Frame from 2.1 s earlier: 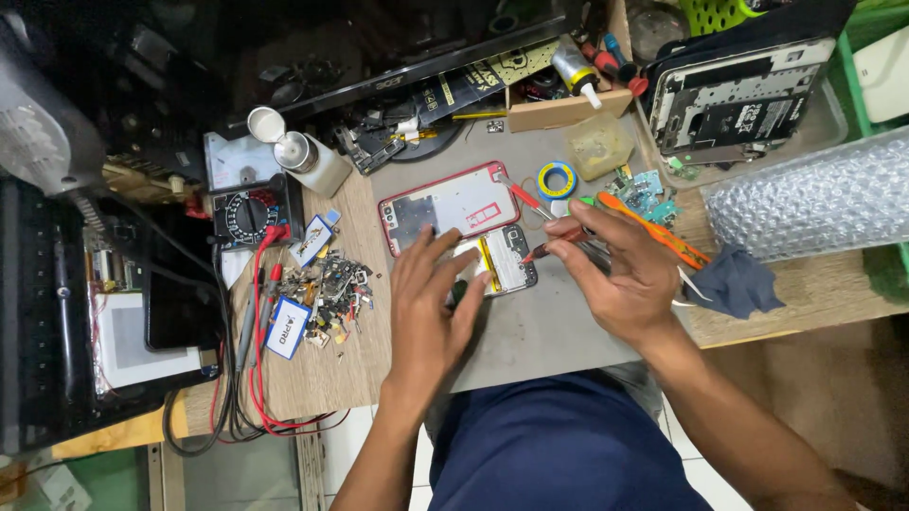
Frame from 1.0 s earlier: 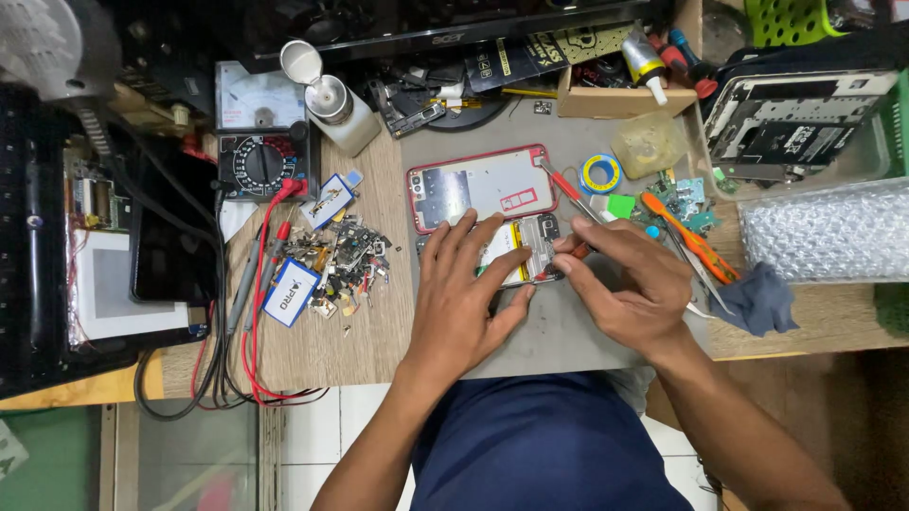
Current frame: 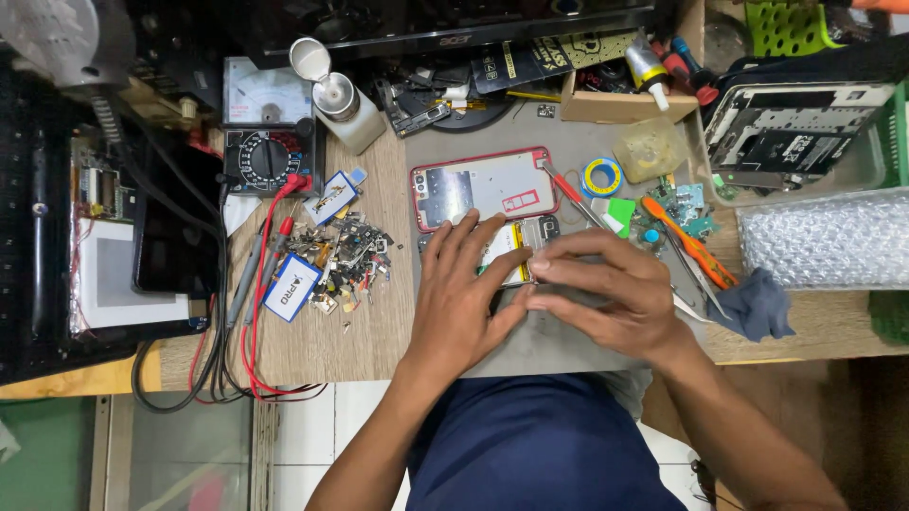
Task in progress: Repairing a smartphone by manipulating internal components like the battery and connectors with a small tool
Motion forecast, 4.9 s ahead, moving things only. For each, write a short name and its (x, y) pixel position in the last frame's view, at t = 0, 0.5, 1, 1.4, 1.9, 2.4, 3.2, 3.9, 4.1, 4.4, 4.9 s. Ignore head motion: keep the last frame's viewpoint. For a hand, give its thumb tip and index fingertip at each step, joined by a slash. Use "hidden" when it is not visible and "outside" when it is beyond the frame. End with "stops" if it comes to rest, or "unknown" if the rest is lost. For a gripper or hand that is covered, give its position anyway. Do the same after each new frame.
small red precision screwdriver: (547, 277) (544, 272) (551, 269) (555, 262) (554, 266) (562, 259) (588, 246) (629, 255) (627, 257) (637, 276) (609, 269)
left hand: (532, 285)/(528, 253) (530, 284)/(528, 252) (531, 285)/(529, 253) (533, 284)/(530, 252) (534, 285)/(531, 253) (534, 286)/(531, 253) (521, 273)/(519, 266) (512, 222)/(500, 192) (506, 259)/(495, 228) (494, 306)/(481, 282) (478, 324)/(463, 289)
right hand: (534, 294)/(535, 267) (537, 278)/(540, 257) (541, 279)/(546, 243) (550, 274)/(556, 237) (542, 280)/(546, 250) (552, 271)/(562, 236) (601, 247)/(632, 206) (646, 253)/(684, 216) (642, 253)/(682, 216) (652, 252)/(679, 217) (582, 269)/(588, 222)

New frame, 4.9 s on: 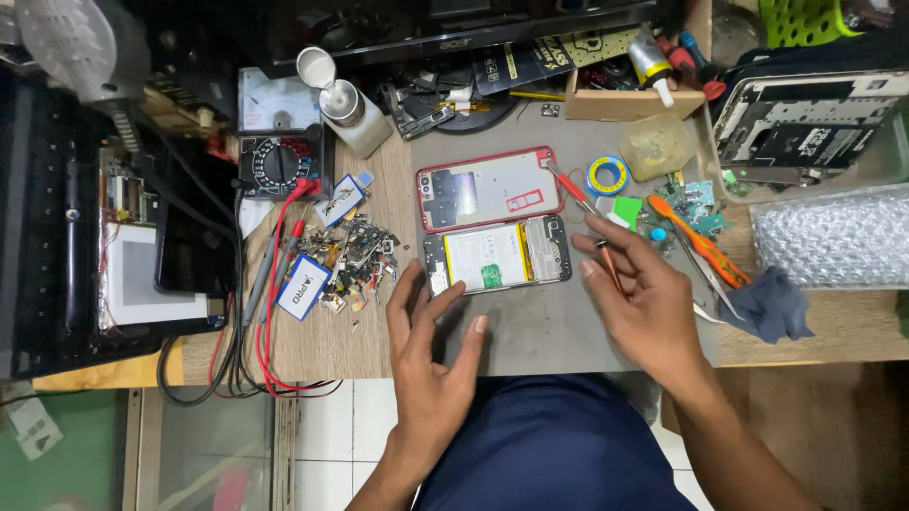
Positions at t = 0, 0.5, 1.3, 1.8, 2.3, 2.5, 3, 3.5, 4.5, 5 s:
opened smartphone body with white battery: (497, 255) (495, 272) (498, 287) (501, 302) (505, 283) (506, 272) (496, 264) stops
small red precision screwdriver: (611, 267) (618, 294) (602, 299) (589, 376) (673, 272) (640, 251) (588, 230) (570, 212) (563, 206) (556, 221)
left hand: (477, 322)/(462, 287) (448, 315)/(428, 279) (471, 336)/(442, 290) (507, 306)/(482, 265) (509, 338)/(519, 265) (490, 324)/(538, 268) (504, 314)/(536, 267) (537, 293)/(547, 251) (536, 294)/(545, 248) (537, 297)/(526, 235)
right hand: (584, 267)/(590, 220) (579, 292)/(589, 242) (562, 309)/(565, 254) (548, 396)/(542, 326) (683, 264)/(692, 216) (647, 245)/(688, 217) (586, 231)/(607, 193) (558, 209)/(564, 177) (567, 205)/(564, 162) (541, 224)/(523, 191)

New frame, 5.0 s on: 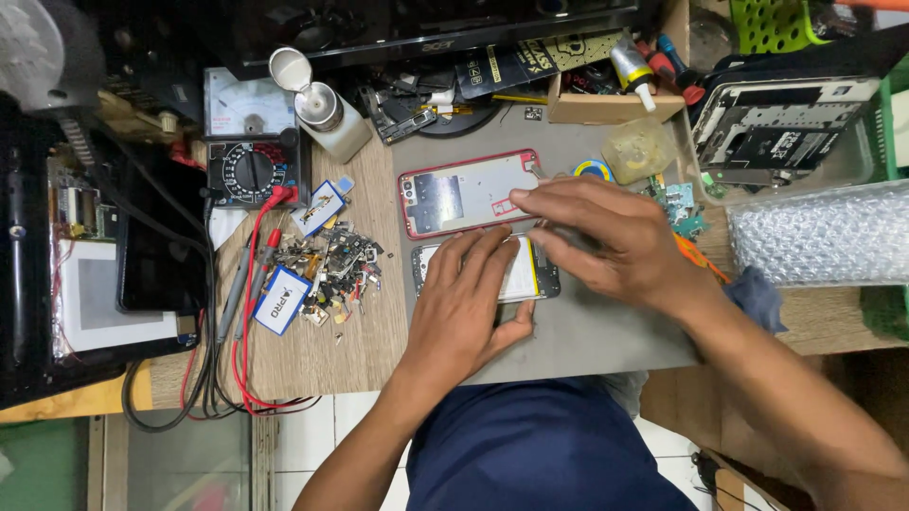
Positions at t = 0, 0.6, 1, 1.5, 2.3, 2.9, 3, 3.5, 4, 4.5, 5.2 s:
small red precision screwdriver: (551, 227) (567, 226) (573, 222) (578, 222) (574, 227) (590, 219) (586, 220) (589, 221) (586, 203) (608, 201) (603, 210)
left hand: (529, 302)/(517, 240) (531, 301)/(522, 241) (532, 299)/(529, 244) (532, 300)/(542, 256) (534, 305)/(540, 263) (538, 297)/(549, 254) (537, 299)/(548, 256) (537, 301)/(551, 256) (529, 257)/(520, 227) (511, 216)/(515, 210) (533, 244)/(534, 232)
right hand: (535, 230)/(517, 197) (544, 227)/(542, 193) (546, 215)/(535, 173) (556, 214)/(543, 183) (541, 229)/(542, 192) (563, 212)/(560, 167) (558, 222)/(551, 183) (551, 218)/(559, 177) (580, 198)/(608, 146) (585, 193)/(602, 149) (573, 199)/(577, 162)

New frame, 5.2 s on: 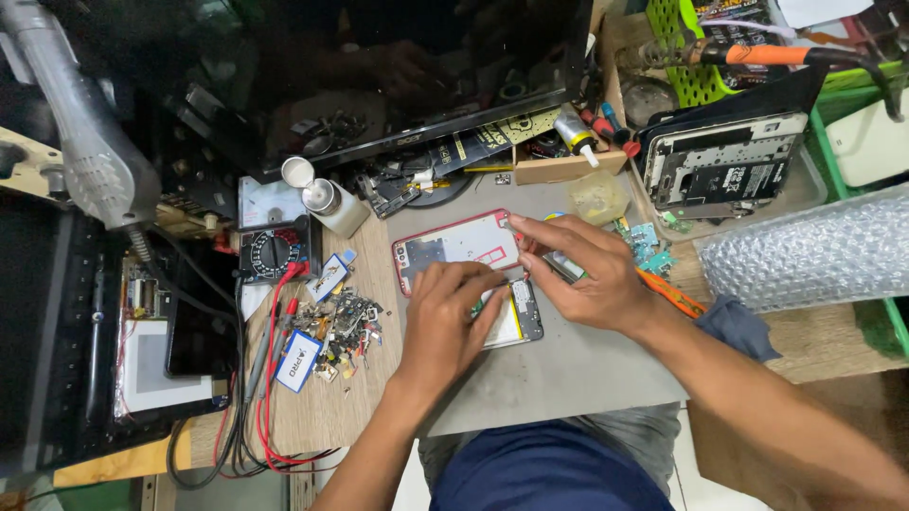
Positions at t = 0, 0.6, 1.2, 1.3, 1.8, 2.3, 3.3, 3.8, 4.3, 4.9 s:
left hand: (504, 292)/(503, 282) (520, 331)/(508, 302) (522, 329)/(510, 297) (522, 329)/(510, 297) (520, 330)/(513, 303) (520, 329)/(514, 303) (520, 330)/(514, 305) (519, 327)/(510, 299) (511, 282)/(511, 282) (482, 294)/(476, 275)
right hand: (522, 250)/(514, 220) (514, 267)/(515, 242) (518, 262)/(512, 231) (531, 261)/(512, 232) (528, 256)/(509, 237) (518, 268)/(511, 245) (514, 264)/(480, 250) (523, 247)/(517, 224) (544, 231)/(548, 193) (515, 272)/(509, 250)

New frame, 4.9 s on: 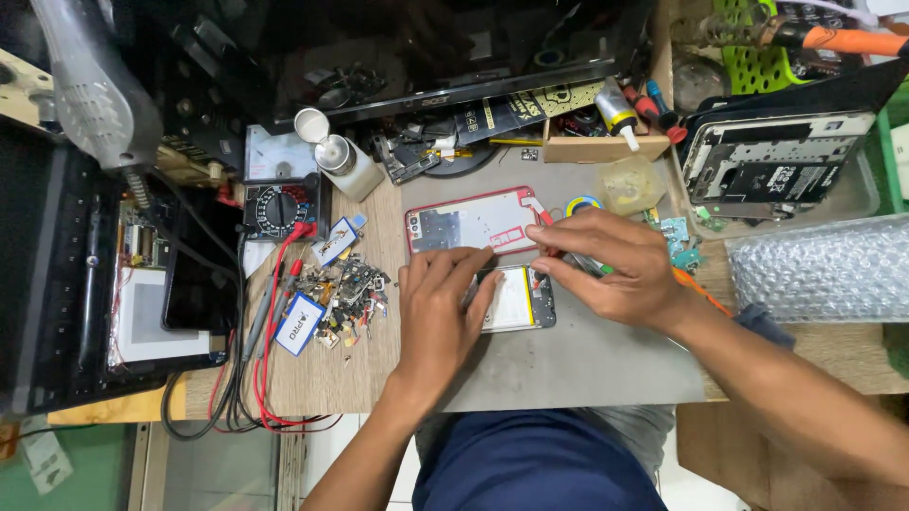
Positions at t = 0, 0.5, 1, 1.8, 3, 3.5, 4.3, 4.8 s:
small red precision screwdriver: (567, 260) (546, 274) (537, 285) (552, 273) (559, 277) (563, 274) (570, 265) (559, 252)
left hand: (497, 276)/(493, 254) (515, 302)/(509, 286) (514, 302)/(507, 287) (516, 300)/(508, 285) (516, 301)/(509, 286) (515, 302)/(510, 285) (518, 302)/(511, 284) (528, 285)/(523, 288)
right hand: (538, 257)/(535, 233) (532, 271)/(523, 255) (534, 280)/(511, 277) (530, 281)/(522, 257) (535, 282)/(527, 262) (547, 274)/(525, 254) (542, 276)/(526, 236) (561, 253)/(558, 209)

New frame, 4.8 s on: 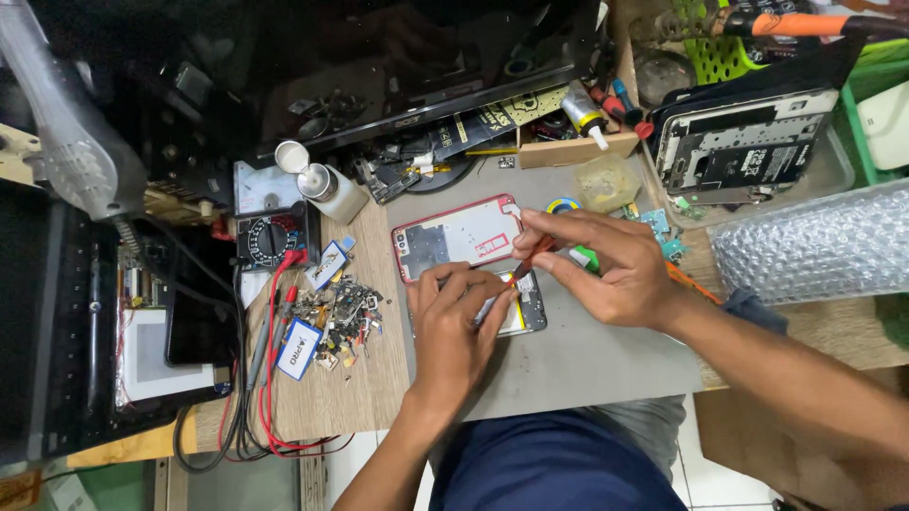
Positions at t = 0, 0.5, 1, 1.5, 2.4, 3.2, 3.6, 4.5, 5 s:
small red precision screwdriver: (534, 257) (559, 258) (552, 264) (527, 286) (535, 281) (549, 282) (556, 283) (539, 276) (529, 280)
left hand: (513, 291)/(508, 295) (488, 257)/(483, 231) (518, 314)/(511, 289) (513, 312)/(507, 288) (513, 310)/(507, 287) (518, 312)/(512, 289) (521, 314)/(516, 285) (527, 338)/(509, 292) (523, 345)/(504, 293)
right hand: (537, 258)/(527, 216) (536, 255)/(519, 228) (530, 262)/(510, 236) (521, 282)/(505, 278) (528, 282)/(519, 271) (535, 279)/(512, 266) (527, 288)/(515, 273) (531, 279)/(520, 259) (541, 280)/(522, 253)

